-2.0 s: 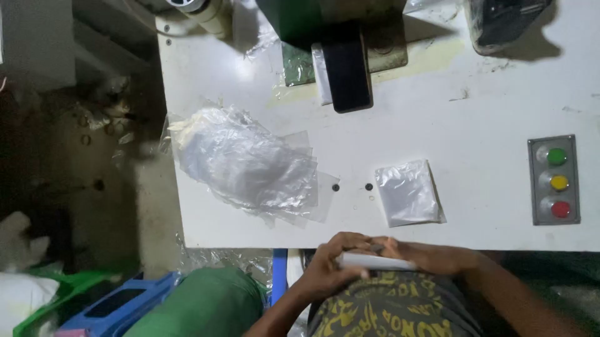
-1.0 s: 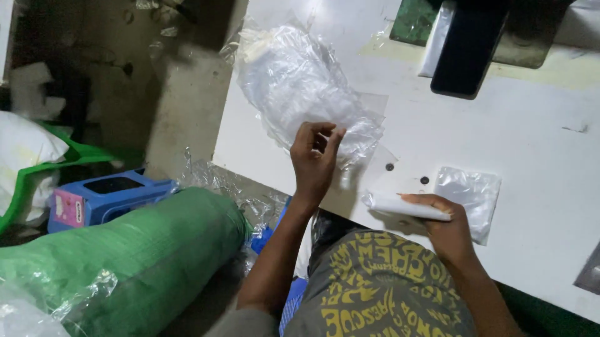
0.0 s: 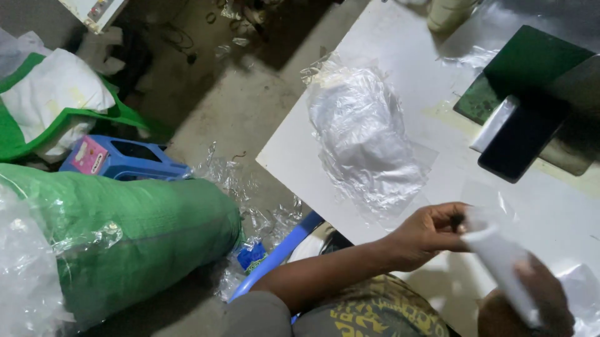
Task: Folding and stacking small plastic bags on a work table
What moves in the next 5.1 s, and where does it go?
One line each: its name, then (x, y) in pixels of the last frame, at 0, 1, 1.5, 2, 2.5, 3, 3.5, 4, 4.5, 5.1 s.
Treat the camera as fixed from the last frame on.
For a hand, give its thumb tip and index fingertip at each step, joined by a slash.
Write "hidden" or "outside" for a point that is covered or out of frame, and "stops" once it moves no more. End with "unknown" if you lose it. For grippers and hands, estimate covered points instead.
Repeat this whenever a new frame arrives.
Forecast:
folded bundle of white plastic bags: (502, 262) (481, 250) (487, 259) (487, 252) (461, 267) (460, 287) (466, 285) (494, 268) (507, 261) (516, 273)
clear plastic wrapper bag: (487, 213) (472, 240) (487, 259) (487, 252) (482, 249) hidden hidden hidden hidden hidden
left hand: (470, 247)/(482, 227) (492, 307)/(528, 295) (471, 263)/(484, 225) (469, 256)/(487, 226) (455, 258)/(465, 240) (457, 274)/(464, 262) (479, 266)/(481, 265) (481, 261)/(504, 262) (488, 263)/(514, 261) (508, 299)/(529, 298)
right hand: (515, 272)/(509, 257) (488, 279)/(496, 252) (532, 268)/(527, 256) (466, 264)/(495, 239) (476, 267)/(486, 250) (468, 285)/(468, 273) (488, 284)/(483, 275) outside outside (511, 308)/(512, 308)

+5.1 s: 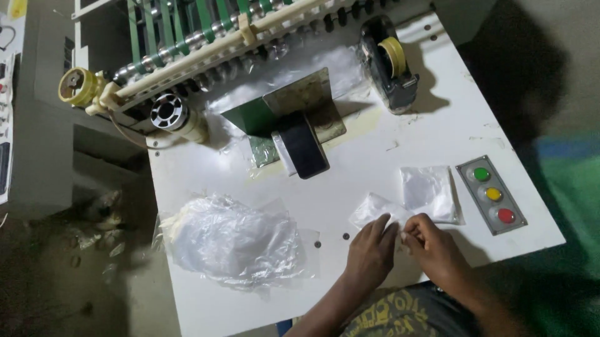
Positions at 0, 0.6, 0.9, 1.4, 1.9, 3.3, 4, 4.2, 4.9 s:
folded bundle of white plastic bags: (380, 217) (423, 191) (415, 192) outside hidden hidden hidden hidden hidden
bundle of translucent plastic bags: hidden hidden hidden hidden hidden (199, 108) (325, 243) (333, 219) (372, 322)
bundle of translucent plastic bags: hidden hidden hidden hidden hidden (382, 68) (411, 161) stops
left hand: (391, 239)/(396, 226) (410, 192)/(381, 173) (415, 214)/(395, 196) (396, 213)/(398, 198) (309, 250)/(312, 242) (206, 115)/(183, 122) (329, 261)/(308, 210) (330, 250)/(296, 203) (338, 316)/(349, 316)
right hand: (405, 237)/(406, 235) (442, 205)/(456, 206) (432, 206)/(430, 214) outside (438, 179)/(425, 168) (359, 74)/(383, 77) (360, 280)/(366, 194) (343, 245)/(348, 212) (382, 295)/(365, 276)

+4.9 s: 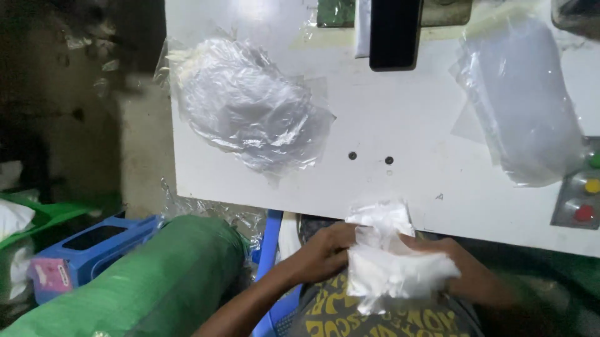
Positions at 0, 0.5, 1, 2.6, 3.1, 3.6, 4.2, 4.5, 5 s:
bundle of translucent plastic bags: (392, 260) (376, 235) (393, 191) (443, 149) (403, 155) (405, 158) (396, 146) (394, 150) (392, 174)
clear plastic wrapper bag: hidden hidden hidden (381, 165) (355, 141) (404, 163) (407, 141) (397, 149) (403, 152)
left hand: (360, 242)/(369, 245) (346, 225)/(354, 241) (373, 182)/(361, 155) (364, 180)/(374, 161) (403, 168)/(411, 159) (399, 183)/(400, 148) (389, 167)/(383, 130) (386, 162)/(381, 124) (389, 166)/(386, 146)
right hand: (413, 240)/(401, 212) (394, 240)/(371, 221) (403, 191)/(398, 181) (430, 167)/(431, 159) (409, 163)/(406, 151) (405, 161)/(395, 147) (383, 180)/(385, 151) (395, 160)/(401, 122) (402, 168)/(403, 146)

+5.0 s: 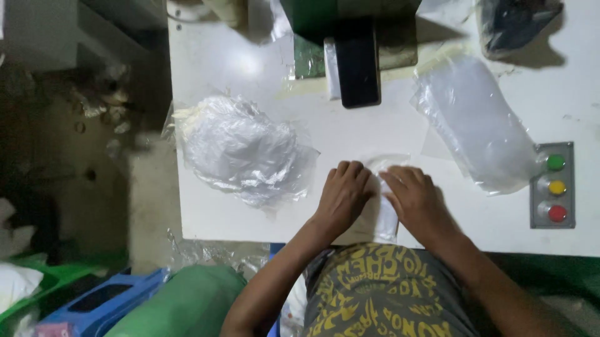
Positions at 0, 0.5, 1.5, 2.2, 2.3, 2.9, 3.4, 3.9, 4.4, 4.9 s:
bundle of translucent plastic bags: (380, 204) (383, 223) (398, 190) (402, 181) (404, 178) (420, 208) stops
bundle of translucent plastic bags: (475, 122) (475, 122) (475, 122) (475, 122) (475, 122) (475, 122) (466, 143) (479, 149) (472, 256) (385, 239)
left hand: (373, 197)/(368, 179) (374, 209)/(373, 195) (373, 186)/(385, 174) (397, 202)/(408, 195) (402, 204)/(415, 199) (425, 192)/(419, 166) (468, 136)/(437, 133) (479, 147)/(443, 135) (417, 210)/(432, 201) (359, 264)/(360, 284)
right hand: (384, 197)/(381, 178) (388, 211)/(381, 203) (539, 23)/outside (506, 71)/(499, 80) (467, 112)/(461, 116) (457, 185)/(498, 155) (469, 132)/(489, 119) (482, 132)/(485, 118) (404, 228)/(403, 222) (408, 244)/(400, 215)

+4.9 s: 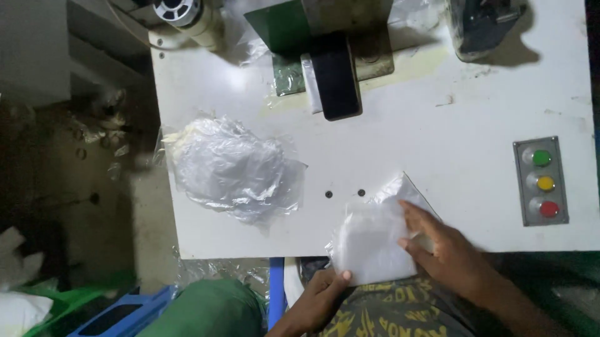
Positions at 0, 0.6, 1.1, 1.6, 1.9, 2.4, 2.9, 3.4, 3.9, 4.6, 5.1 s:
bundle of translucent plastic bags: (375, 243) (350, 249) (298, 232) (345, 229) (317, 221) (366, 195) (260, 259) (304, 222) (334, 218) (355, 191) (371, 232)
clear plastic wrapper bag: hidden hidden hidden (271, 184) (286, 204) (338, 183) (316, 176) (339, 186) (373, 192) (368, 173) hidden
left hand: (350, 271)/(354, 290) (343, 243)/(343, 241) (327, 211)/(327, 187) (254, 177)/(243, 180) (271, 192)/(280, 187) (333, 201)/(334, 197) (335, 198)/(340, 191) (371, 223)/(373, 201) (365, 210)/(346, 171) (355, 203)/(343, 171) (369, 215)/(364, 211)
right hand: (398, 246)/(390, 218) (384, 233)/(364, 235) (370, 217)/(369, 190) (389, 217)/(371, 201) (378, 202)/(373, 179) (401, 181)/(404, 164) (357, 193)/(362, 182) (381, 196)/(375, 186) (390, 175)/(388, 153) (373, 191)/(370, 168) (377, 208)/(370, 210)

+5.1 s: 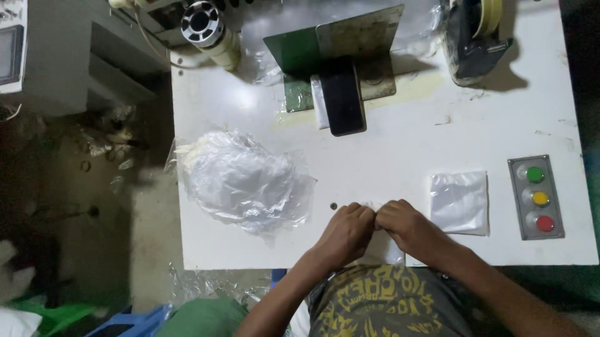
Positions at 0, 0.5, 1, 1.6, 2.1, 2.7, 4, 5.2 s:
bundle of translucent plastic bags: (380, 242) (379, 214) (380, 202) (392, 192) (418, 236) (458, 207) hidden hidden
left hand: (374, 232)/(369, 227) (366, 200)/(369, 181) (367, 219)/(384, 208) (392, 216)/(402, 206) (416, 223)/(424, 221) (448, 225)/(415, 194) (265, 115)/(270, 112) (262, 21)/(268, 28)
right hand: (381, 225)/(375, 227) (381, 197)/(377, 190) (486, 28)/(476, 50) (432, 148)/(432, 130) (422, 222)/(438, 213) (467, 220)/(480, 225) (406, 116)/(413, 98) outside

